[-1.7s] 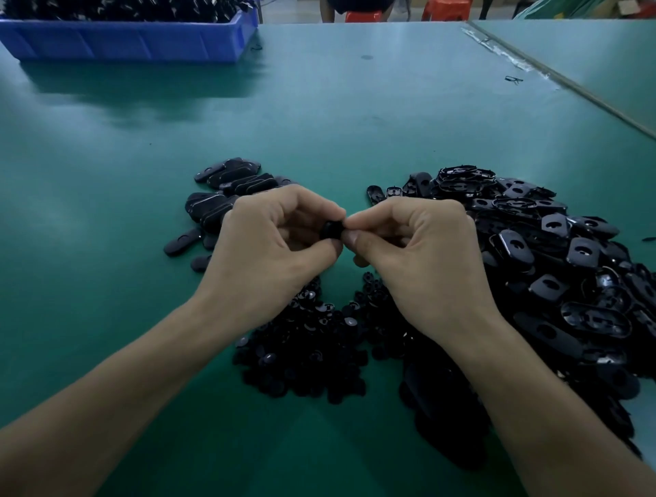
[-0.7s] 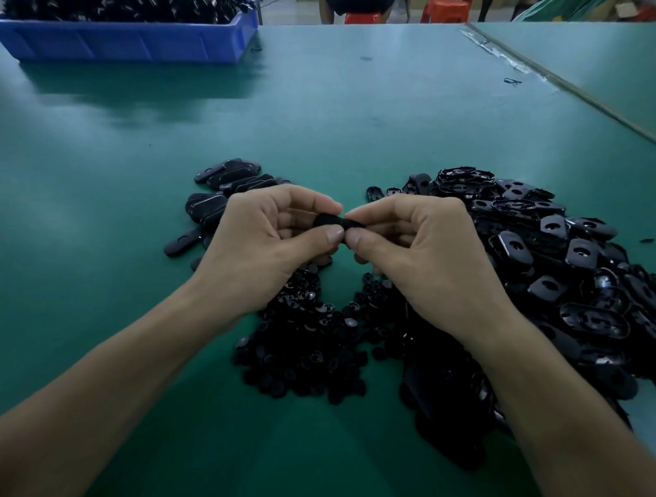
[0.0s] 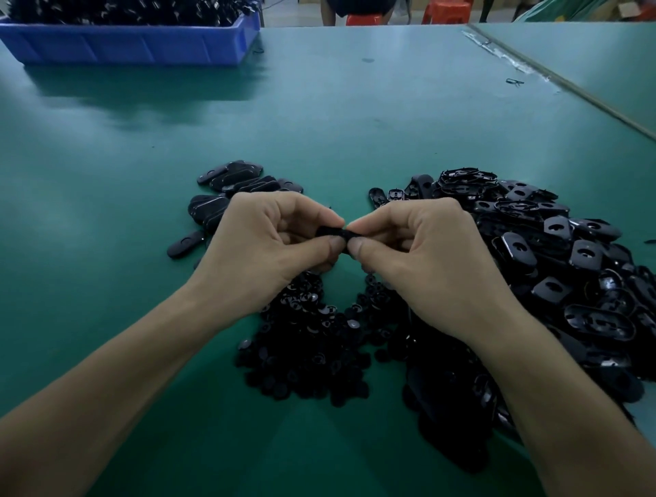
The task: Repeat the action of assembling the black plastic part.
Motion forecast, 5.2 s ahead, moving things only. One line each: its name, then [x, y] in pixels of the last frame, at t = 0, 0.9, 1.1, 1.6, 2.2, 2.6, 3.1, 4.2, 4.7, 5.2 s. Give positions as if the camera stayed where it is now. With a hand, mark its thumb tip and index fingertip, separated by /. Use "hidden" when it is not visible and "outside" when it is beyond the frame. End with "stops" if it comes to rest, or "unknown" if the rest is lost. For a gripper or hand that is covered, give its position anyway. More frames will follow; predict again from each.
black oval plastic part: [336, 235] [236, 211] [237, 210] hidden hidden hidden hidden hidden hidden hidden
black oval plastic part: hidden hidden hidden [376, 210] [369, 211] [328, 193] [340, 221] [325, 234] [330, 224] [330, 218]
left hand: [339, 244]/[341, 230] [271, 199]/[262, 198] [269, 197]/[257, 190] [307, 209]/[303, 208] [304, 193]/[316, 194] [305, 168]/[322, 215] [335, 224]/[328, 212] [341, 225]/[330, 219] [330, 218]/[320, 205] [339, 222]/[321, 213]
right hand: [352, 238]/[343, 233] [395, 211]/[390, 198] [384, 203]/[385, 191] [387, 208]/[382, 191] [391, 203]/[371, 196] [332, 195]/[338, 198] [347, 223]/[346, 211] [376, 243]/[390, 242] [367, 212]/[376, 222] [338, 233]/[339, 228]

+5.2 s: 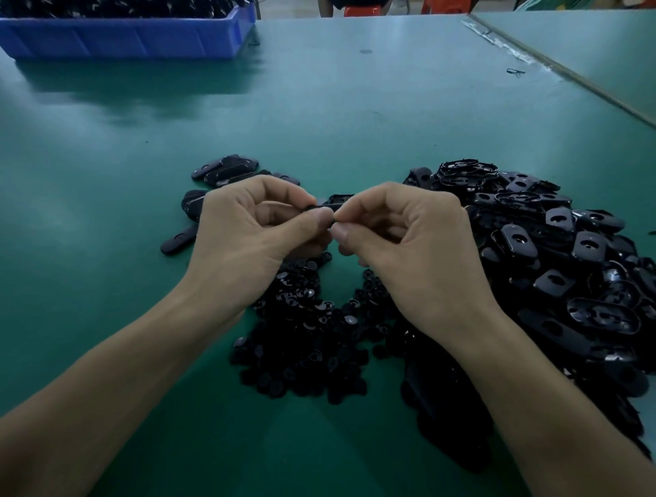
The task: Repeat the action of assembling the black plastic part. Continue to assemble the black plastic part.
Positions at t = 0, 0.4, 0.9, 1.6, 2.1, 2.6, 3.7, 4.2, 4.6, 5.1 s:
left hand: [332, 215]/[314, 206] [338, 221]/[322, 207] [339, 230]/[331, 211] [338, 229]/[328, 210] [334, 234]/[333, 209] [333, 227]/[329, 209] [336, 234]/[339, 205] [334, 226]/[342, 202] [331, 217]/[332, 198] [333, 225]/[333, 195]
right hand: [332, 226]/[333, 221] [342, 218]/[338, 213] [343, 218]/[340, 217] [340, 229]/[334, 223] [342, 225]/[336, 203] [344, 219]/[335, 207] [342, 218]/[338, 217] [336, 218]/[342, 216] [334, 218]/[329, 203] [338, 222]/[333, 195]

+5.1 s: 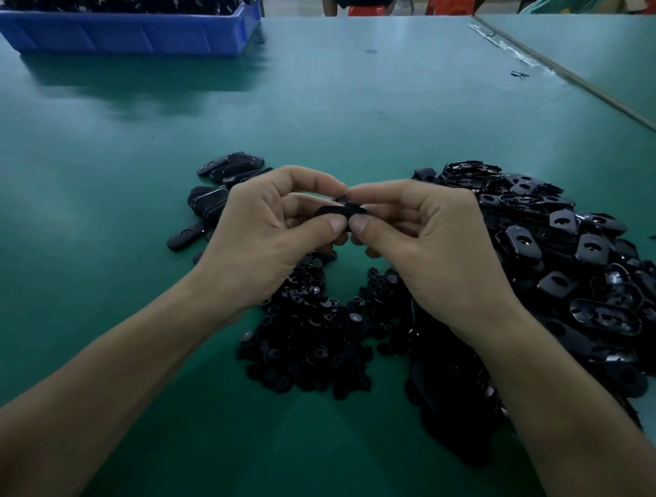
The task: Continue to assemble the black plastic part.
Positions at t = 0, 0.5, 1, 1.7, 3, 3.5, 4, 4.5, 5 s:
black oval plastic part: [343, 211] [346, 228] [345, 230] [295, 188] hidden hidden hidden hidden hidden
black oval plastic part: hidden hidden hidden [372, 227] [346, 211] [347, 212] [329, 198] [329, 204] [342, 215]
left hand: [342, 224]/[343, 194] [349, 238]/[344, 217] [350, 240]/[343, 221] [294, 190]/[286, 177] [325, 199]/[321, 190] [326, 204]/[326, 207] [319, 201]/[321, 193] [318, 202]/[320, 183] [332, 215]/[331, 198]
right hand: [348, 222]/[343, 195] [354, 229]/[352, 225] [351, 235]/[351, 230] [382, 208]/[367, 199] [356, 199]/[329, 196] [358, 213]/[353, 199] [361, 248]/[370, 249] [352, 236]/[361, 244] [355, 219]/[359, 210]

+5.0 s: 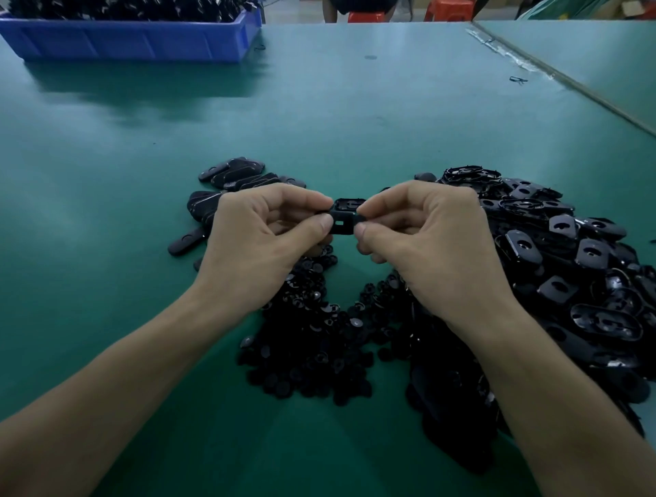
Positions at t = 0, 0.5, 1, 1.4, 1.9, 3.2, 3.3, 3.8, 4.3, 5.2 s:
black oval plastic part: [342, 222] [343, 223] [344, 225] [333, 230] [330, 226] [339, 231] [339, 231] [335, 238] [318, 216] [251, 208]
left hand: [332, 223]/[332, 206] [334, 225]/[336, 209] [341, 229]/[347, 210] [344, 241]/[348, 214] [336, 233]/[338, 208] [346, 240]/[345, 220] [347, 240]/[343, 220] [339, 246]/[337, 228] [317, 210]/[317, 200] [288, 201]/[278, 194]
right hand: [356, 227]/[360, 218] [353, 222]/[349, 223] [350, 224]/[353, 223] [345, 234]/[357, 233] [348, 227]/[344, 194] [348, 233]/[340, 227] [349, 233]/[340, 229] [346, 241]/[335, 231] [370, 217]/[358, 202] [379, 219]/[362, 217]

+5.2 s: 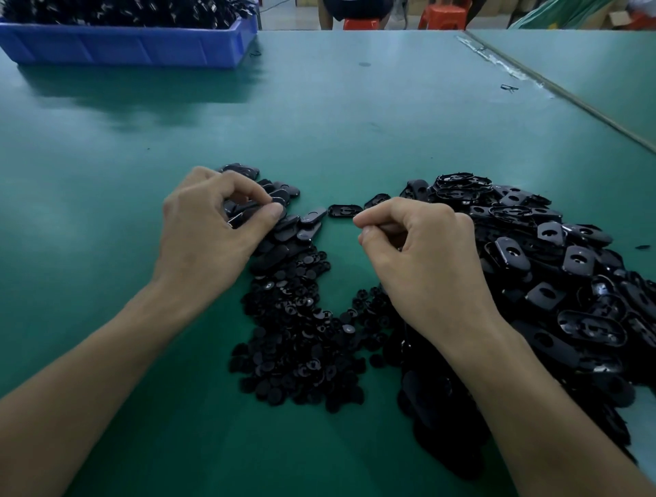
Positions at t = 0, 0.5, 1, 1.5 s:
left hand: [280, 206]/[270, 200] [303, 253]/[304, 235] [305, 246]/[296, 234] [303, 248]/[294, 234]

